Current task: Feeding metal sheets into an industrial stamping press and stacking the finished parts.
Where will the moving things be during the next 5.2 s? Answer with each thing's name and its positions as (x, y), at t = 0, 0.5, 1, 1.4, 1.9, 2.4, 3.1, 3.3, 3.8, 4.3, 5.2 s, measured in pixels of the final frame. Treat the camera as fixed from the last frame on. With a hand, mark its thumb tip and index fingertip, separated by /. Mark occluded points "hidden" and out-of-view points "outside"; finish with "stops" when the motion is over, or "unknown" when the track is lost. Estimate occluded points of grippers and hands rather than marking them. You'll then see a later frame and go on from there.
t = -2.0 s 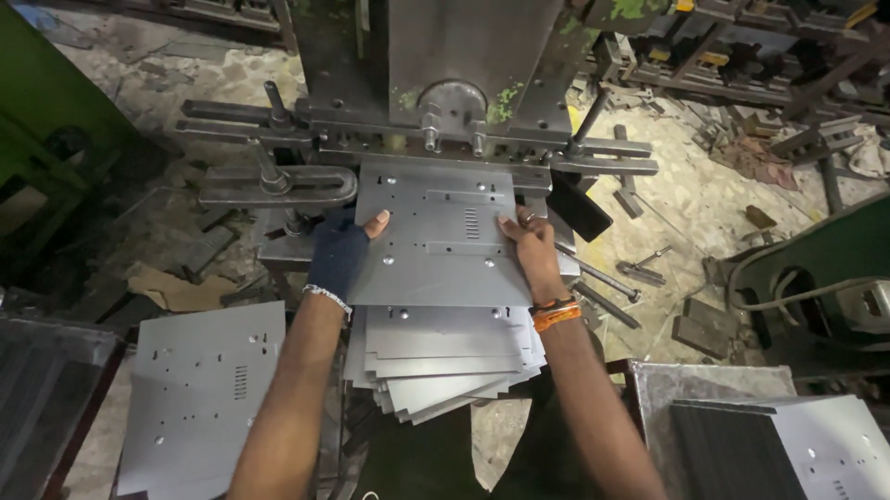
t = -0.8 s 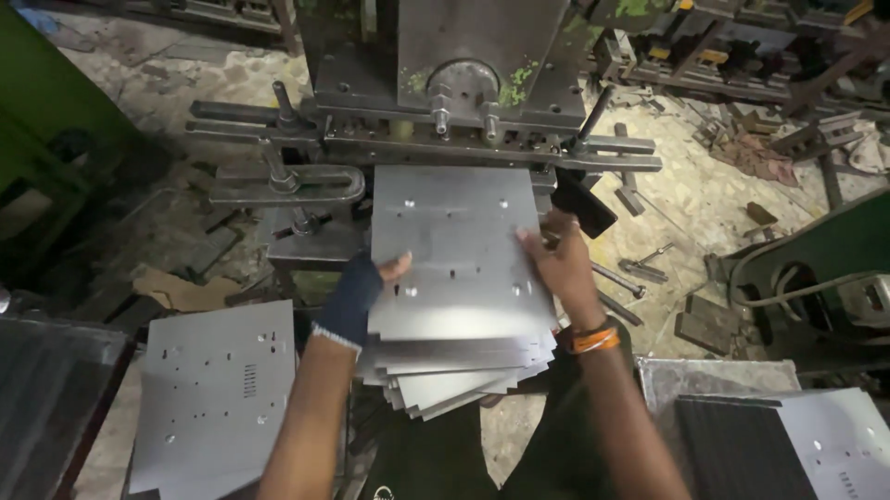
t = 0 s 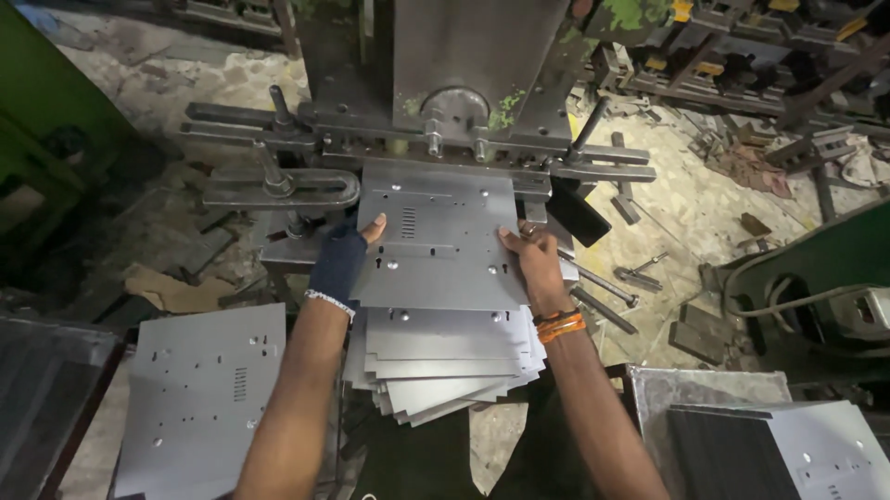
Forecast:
perforated grey metal sheet: (439, 237) (342, 322) (441, 305) stops
perforated grey metal sheet: (203, 397) (203, 397) (214, 390) (195, 380) (373, 308) (438, 237) (435, 228) (435, 230) (411, 340) (438, 241) (430, 232)
left hand: (383, 220)/(380, 235) (360, 257)/(350, 247) (157, 392)/(96, 414) (148, 412)/(148, 430) (310, 324)/(312, 296) (389, 230)/(377, 224) (377, 220)/(377, 215) (373, 219)/(375, 219) (348, 289)/(369, 276) (397, 241)/(377, 238) (378, 218)/(375, 231)
right hand: (502, 230)/(501, 228) (497, 250)/(519, 218) (269, 397)/(294, 373) (242, 402)/(265, 366) (456, 297)/(466, 277) (505, 230)/(512, 226) (496, 225)/(492, 222) (482, 223)/(513, 209) (411, 283)/(399, 219) (504, 233)/(513, 219) (496, 224)/(499, 214)

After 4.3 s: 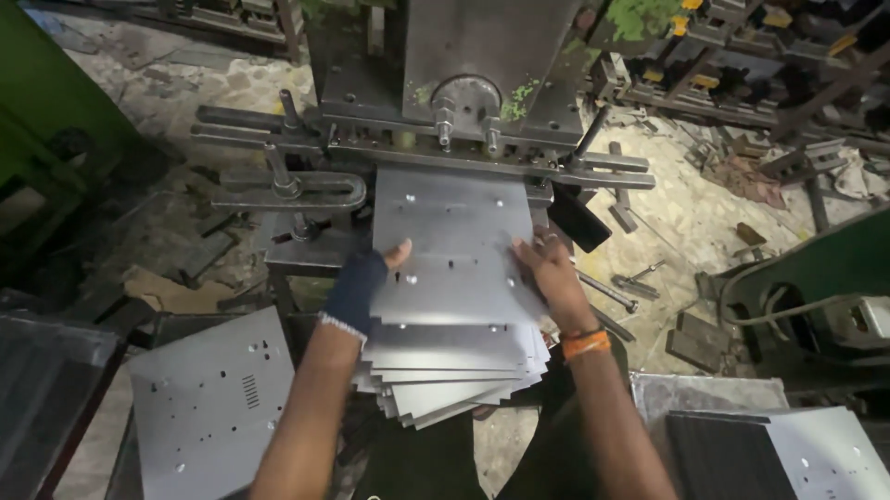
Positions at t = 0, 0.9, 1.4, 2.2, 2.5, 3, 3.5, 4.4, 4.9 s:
perforated grey metal sheet: (453, 247) (448, 237) (463, 315) stops
perforated grey metal sheet: (213, 404) (213, 404) (213, 404) (217, 381) (366, 331) (449, 242) (445, 244) (439, 311) (449, 281)
left hand: (408, 247)/(387, 244) (390, 224)/(386, 237) (274, 303)/(263, 281) (177, 433)/(164, 411) (301, 354)/(298, 321) (400, 222)/(388, 225) (392, 227)/(385, 232) (324, 256)/(394, 254) (404, 304)/(407, 290)
right hand: (515, 241)/(524, 228) (506, 232)/(509, 222) (440, 265)/(439, 237) (271, 404)/(279, 372) (441, 324)/(438, 337) (513, 219)/(523, 217) (505, 221)/(501, 226) (448, 267)/(438, 217) (505, 259)/(532, 225)

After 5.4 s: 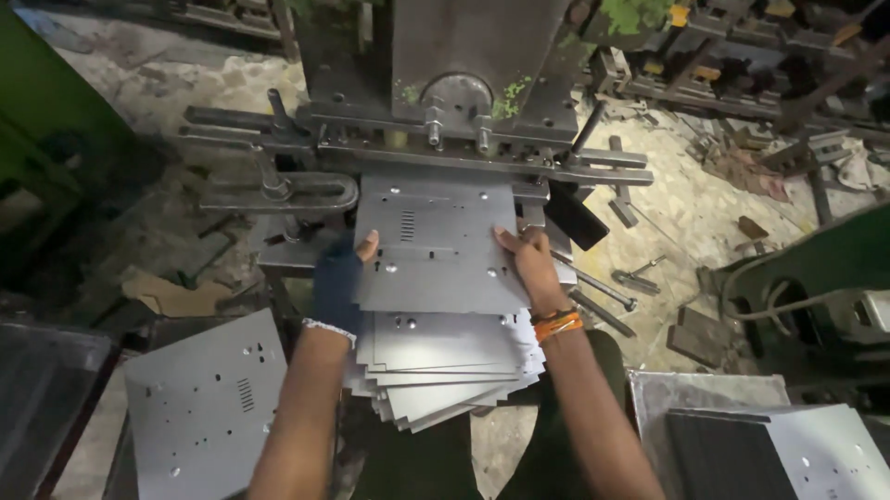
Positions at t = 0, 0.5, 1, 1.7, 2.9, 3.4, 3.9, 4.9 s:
perforated grey metal sheet: (438, 242) (433, 248) (430, 285) stops
perforated grey metal sheet: (206, 407) (206, 407) (206, 407) (217, 395) (445, 250) (446, 248) (432, 277) (452, 251)
left hand: (379, 238)/(376, 249) (370, 239)/(370, 235) (277, 304)/(264, 291) (157, 450)/(148, 444) (388, 235)/(385, 247) (385, 232)/(385, 242) (324, 240)/(382, 233) (376, 305)/(392, 267)
right hand: (502, 230)/(513, 237) (492, 233)/(487, 229) (454, 254)/(465, 226) (258, 416)/(279, 384) (503, 240)/(509, 242) (503, 241)/(504, 242) (484, 251)/(500, 246) (518, 255)/(516, 245)

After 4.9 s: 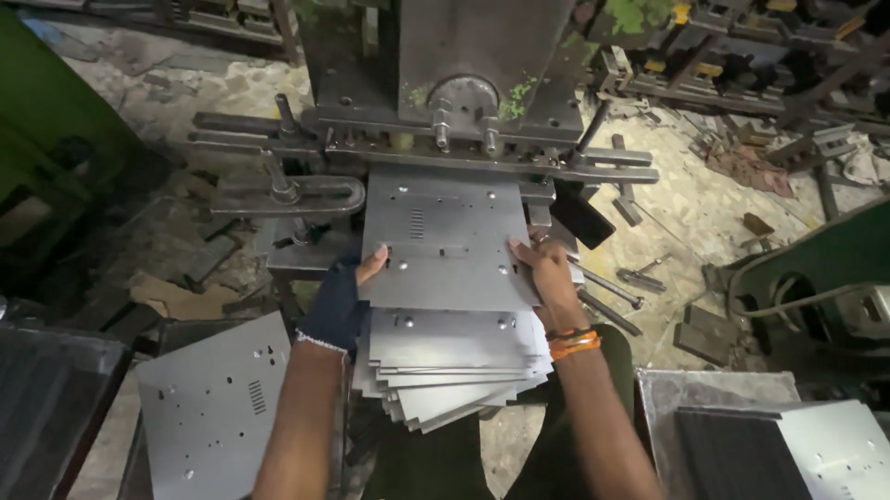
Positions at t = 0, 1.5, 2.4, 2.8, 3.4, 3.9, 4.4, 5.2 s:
perforated grey metal sheet: (446, 239) (432, 313) stops
perforated grey metal sheet: (217, 408) (220, 413) (428, 289) (451, 237) (447, 238) (441, 322) (447, 235) (445, 240)
left hand: (373, 297)/(387, 259) (167, 441)/(141, 451) (378, 302)/(381, 280) (401, 229)/(387, 239) (387, 229)/(380, 226) (346, 260)/(401, 277) (398, 217)/(383, 234) (392, 219)/(386, 226)
right hand: (515, 243)/(513, 233) (274, 415)/(288, 387) (503, 275)/(500, 264) (514, 227)/(524, 243) (489, 233)/(518, 215) (415, 296)/(406, 240) (510, 226)/(504, 222) (503, 229)/(499, 223)

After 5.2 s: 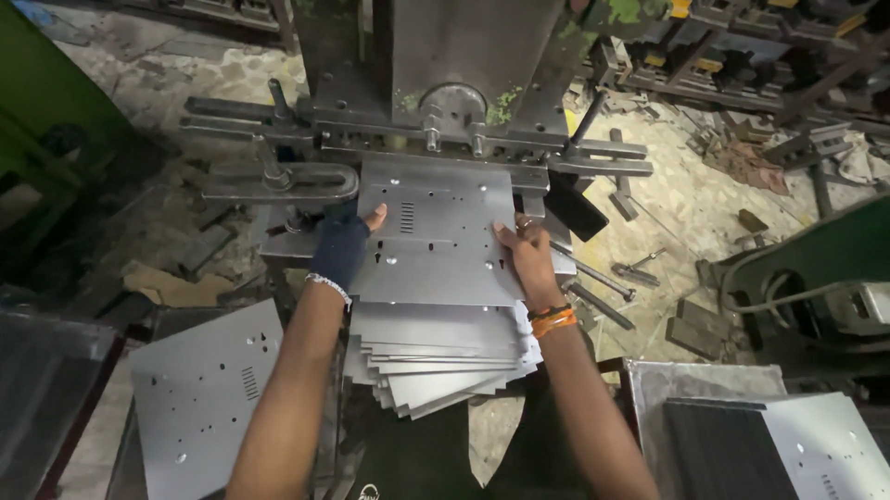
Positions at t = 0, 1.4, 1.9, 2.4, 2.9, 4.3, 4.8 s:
perforated grey metal sheet: (437, 232) (422, 322) stops
perforated grey metal sheet: (209, 396) (236, 361) (440, 237) (437, 235) (426, 276) (437, 237) (436, 237)
left hand: (386, 212)/(380, 219) (233, 404)/(210, 364) (388, 232)/(381, 229) (379, 219)/(374, 219) (333, 243)/(386, 242) (385, 211)/(371, 201) (383, 219)/(380, 214)
right hand: (497, 224)/(494, 218) (317, 409)/(318, 356) (504, 235)/(505, 240) (497, 223)/(509, 229) (480, 247)/(498, 219) (504, 228)/(514, 218) (499, 233)/(504, 228)

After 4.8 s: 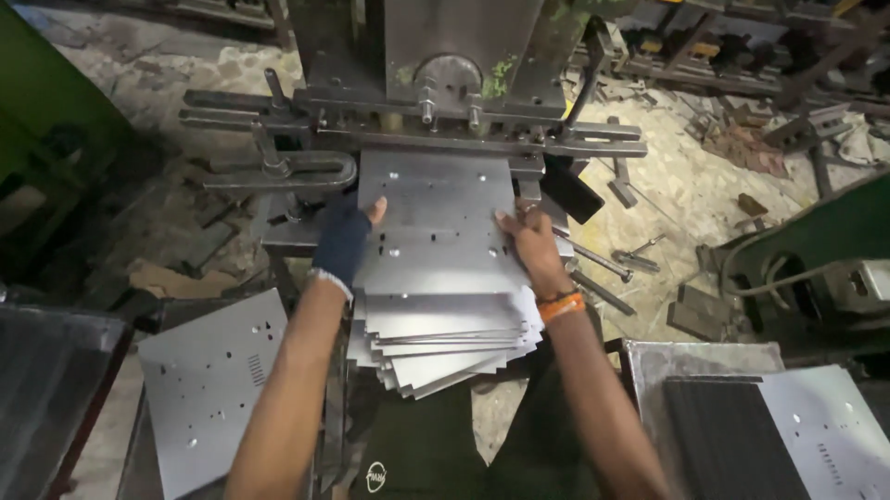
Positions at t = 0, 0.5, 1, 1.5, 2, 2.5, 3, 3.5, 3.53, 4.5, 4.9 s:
perforated grey metal sheet: (438, 225) (444, 252) stops
perforated grey metal sheet: (216, 386) (216, 386) (225, 391) (223, 379) (215, 376) (217, 336) (428, 229) (430, 218) (431, 219) (433, 230) (417, 331)
left hand: (384, 207)/(381, 203) (229, 334)/(217, 325) (186, 409)/(173, 444) (189, 395)/(156, 414) (179, 386)/(171, 419) (175, 381)/(180, 380) (373, 235)/(363, 230) (369, 213)/(367, 222) (369, 213)/(368, 221) (350, 223)/(367, 224) (351, 269)/(364, 256)
right hand: (501, 219)/(505, 214) (351, 314)/(342, 296) (270, 408)/(283, 383) (279, 395)/(288, 381) (258, 402)/(270, 373) (310, 373)/(307, 331) (493, 236)/(490, 231) (489, 219)/(493, 229) (489, 220)/(493, 229) (481, 236)/(507, 227) (420, 267)/(401, 211)

